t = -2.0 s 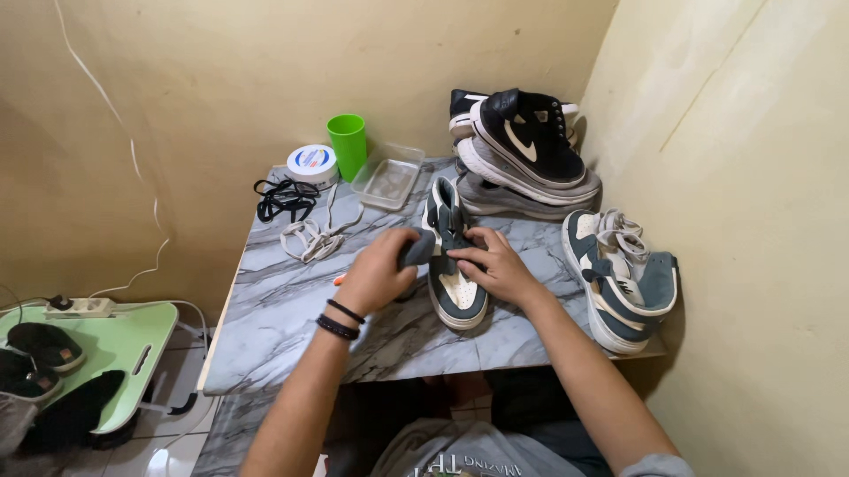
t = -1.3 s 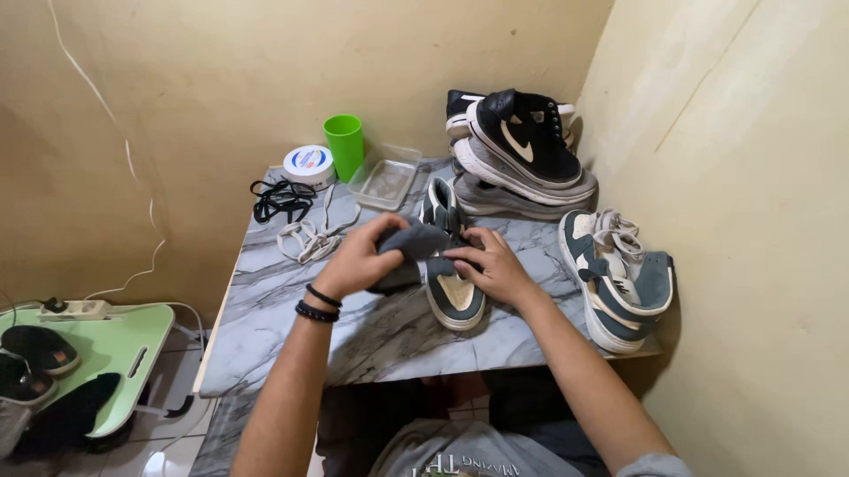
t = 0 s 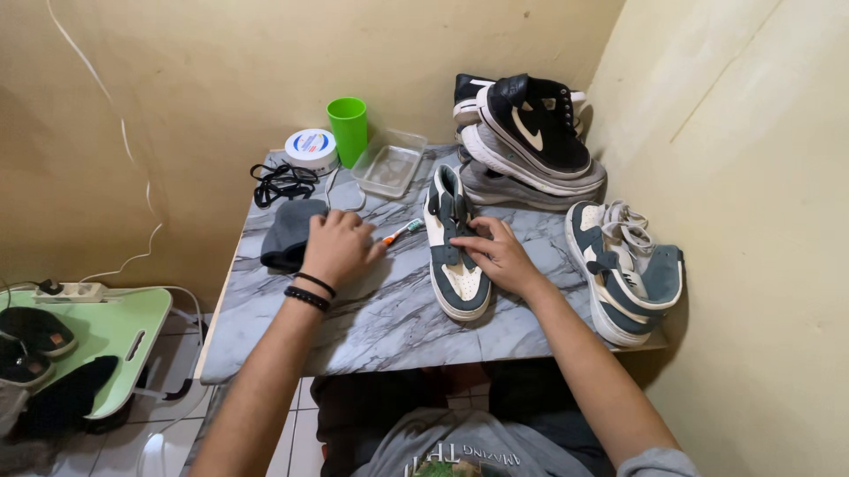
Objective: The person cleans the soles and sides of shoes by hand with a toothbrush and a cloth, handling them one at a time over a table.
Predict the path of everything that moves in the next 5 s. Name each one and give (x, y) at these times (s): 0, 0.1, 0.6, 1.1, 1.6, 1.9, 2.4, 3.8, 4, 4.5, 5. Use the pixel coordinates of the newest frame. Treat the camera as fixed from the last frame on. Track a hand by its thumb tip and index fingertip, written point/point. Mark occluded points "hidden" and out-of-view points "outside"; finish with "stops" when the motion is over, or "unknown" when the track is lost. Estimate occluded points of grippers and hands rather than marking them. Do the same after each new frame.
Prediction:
orange and white toothbrush: (391, 237) (390, 239) (357, 186) (388, 168) (385, 172) (383, 174) (385, 156) (385, 181) (375, 175) (377, 172) (382, 165)
left hand: (383, 244)/(372, 229) (387, 254)/(375, 243) (346, 191)/(340, 193) (372, 171)/(372, 175) (354, 171)/(350, 174) (376, 176)/(371, 182) (372, 152)/(373, 158) (391, 183)/(373, 186) (375, 177)/(359, 174) (376, 176)/(363, 179) (386, 168)/(370, 178)

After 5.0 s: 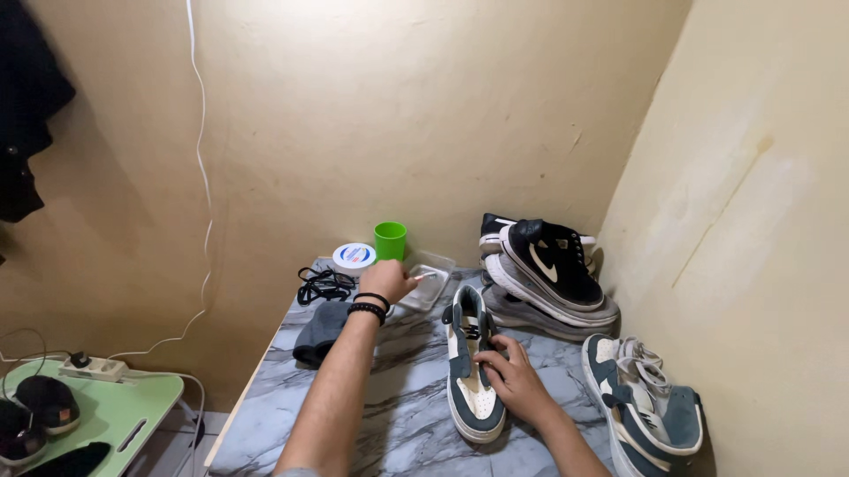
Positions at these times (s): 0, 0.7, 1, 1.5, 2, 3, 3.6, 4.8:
orange and white toothbrush: (417, 277) (423, 375) (429, 371) (419, 369) (415, 376) (427, 390) (445, 401) (440, 397)
left hand: (420, 280)/(404, 286) (405, 376)/(412, 373) (413, 371)/(419, 364) (405, 372)/(409, 364) (399, 375)/(403, 367) (413, 384)/(419, 374) (434, 392)/(439, 382) (432, 389)/(436, 379)

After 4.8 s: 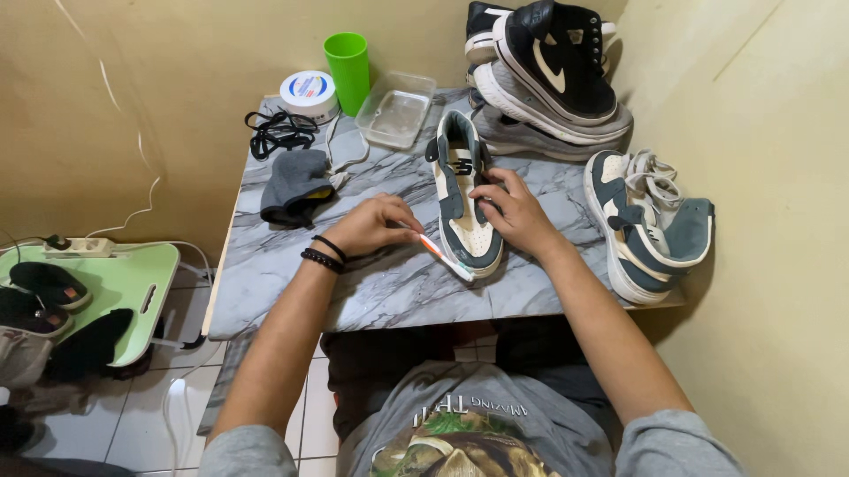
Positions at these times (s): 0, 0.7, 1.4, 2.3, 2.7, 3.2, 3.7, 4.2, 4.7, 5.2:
orange and white toothbrush: (431, 246) (413, 228) (431, 241) (420, 240) (396, 233) (375, 216) (369, 204) (356, 193) (358, 199) (365, 207)
unlaced teal and white sneaker: (463, 199) (464, 197) (463, 197) (452, 198) (455, 198) (455, 200) (472, 201) (475, 194) (481, 197) (481, 198)
left hand: (421, 239)/(425, 229) (402, 222)/(404, 213) (420, 236)/(423, 226) (411, 232)/(408, 224) (393, 223)/(393, 205) (376, 185)/(371, 196) (359, 170)/(361, 193) (342, 166)/(323, 187) (345, 178)/(330, 191) (351, 176)/(338, 186)
right hand: (482, 205)/(472, 194) (482, 204)/(471, 194) (480, 202)/(473, 194) (466, 203)/(462, 196) (488, 171)/(481, 145) (480, 172)/(482, 159) (503, 192)/(508, 173) (428, 250)/(422, 190) (438, 211)/(432, 193) (439, 202)/(434, 182)

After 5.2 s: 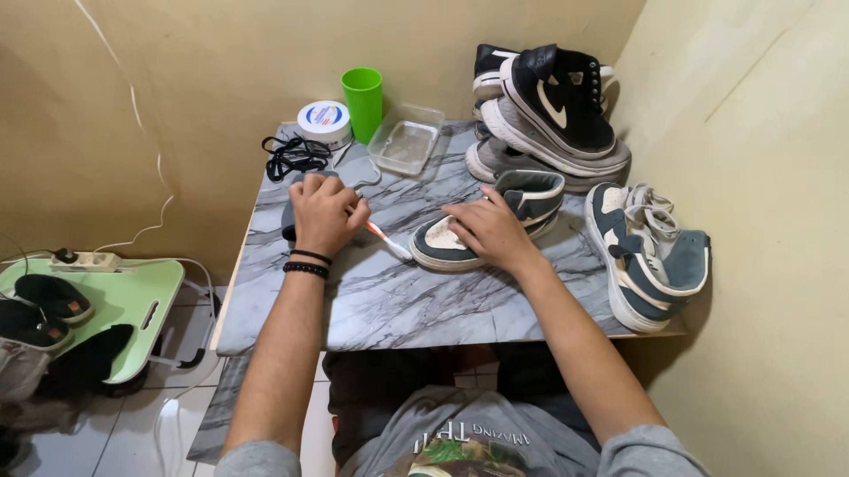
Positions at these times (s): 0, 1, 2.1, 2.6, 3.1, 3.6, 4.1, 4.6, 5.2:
orange and white toothbrush: (375, 229) (405, 208) (379, 210) (385, 217) (412, 222) (402, 213) (406, 213) (411, 218) (412, 221)
left hand: (364, 200)/(351, 208) (415, 182)/(415, 174) (358, 159)/(379, 160) (359, 156)/(377, 168) (420, 165)/(427, 184) (396, 148)/(411, 165) (397, 148)/(416, 160) (413, 152)/(428, 161) (420, 161)/(429, 176)

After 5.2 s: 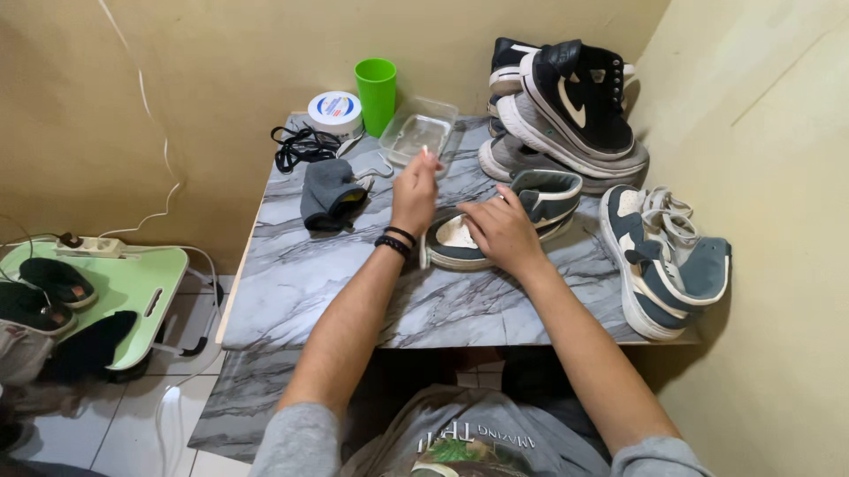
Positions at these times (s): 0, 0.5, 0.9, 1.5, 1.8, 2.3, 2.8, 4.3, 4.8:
orange and white toothbrush: (424, 219) (424, 219) (411, 210) (418, 214) (414, 212) (401, 203) (414, 205) (401, 204) (400, 199)
left hand: (435, 157)/(443, 172) (418, 156)/(427, 173) (398, 147)/(411, 164) (410, 150)/(419, 167) (403, 147)/(414, 164) (376, 143)/(393, 158) (403, 140)/(415, 157) (374, 146)/(396, 158) (369, 143)/(393, 147)

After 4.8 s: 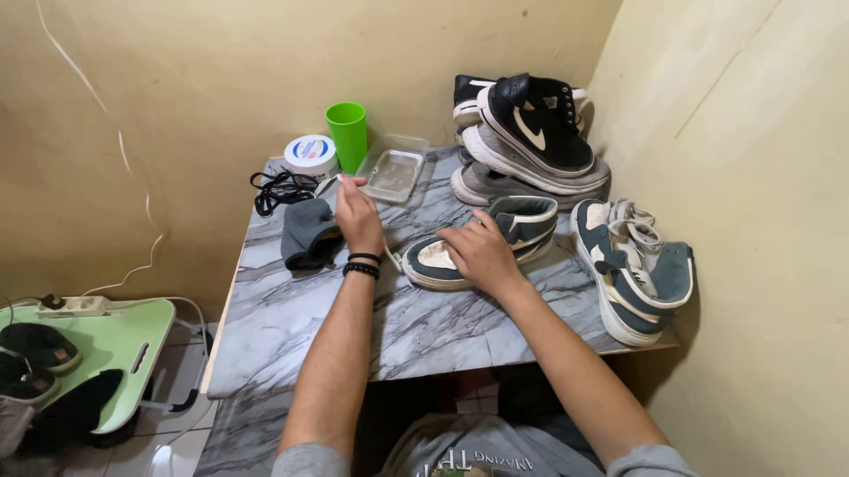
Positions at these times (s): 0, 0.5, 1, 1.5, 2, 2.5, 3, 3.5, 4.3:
orange and white toothbrush: (378, 232) (384, 236) (392, 240) (391, 243) (380, 230) (407, 242) (402, 242) (400, 237) (351, 199)
left hand: (343, 182)/(367, 184) (357, 185)/(381, 187) (371, 185)/(396, 189) (371, 188)/(394, 190) (347, 180)/(375, 175) (390, 184)/(406, 198) (380, 185)/(394, 202) (384, 184)/(395, 199) (309, 176)/(332, 178)
right hand: (443, 245)/(439, 232) (443, 246)/(438, 232) (445, 246)/(439, 233) (445, 245)/(440, 234) (443, 246)/(439, 235) (444, 246)/(439, 234) (442, 246)/(437, 234) (439, 238)/(432, 226) (508, 242)/(519, 195)

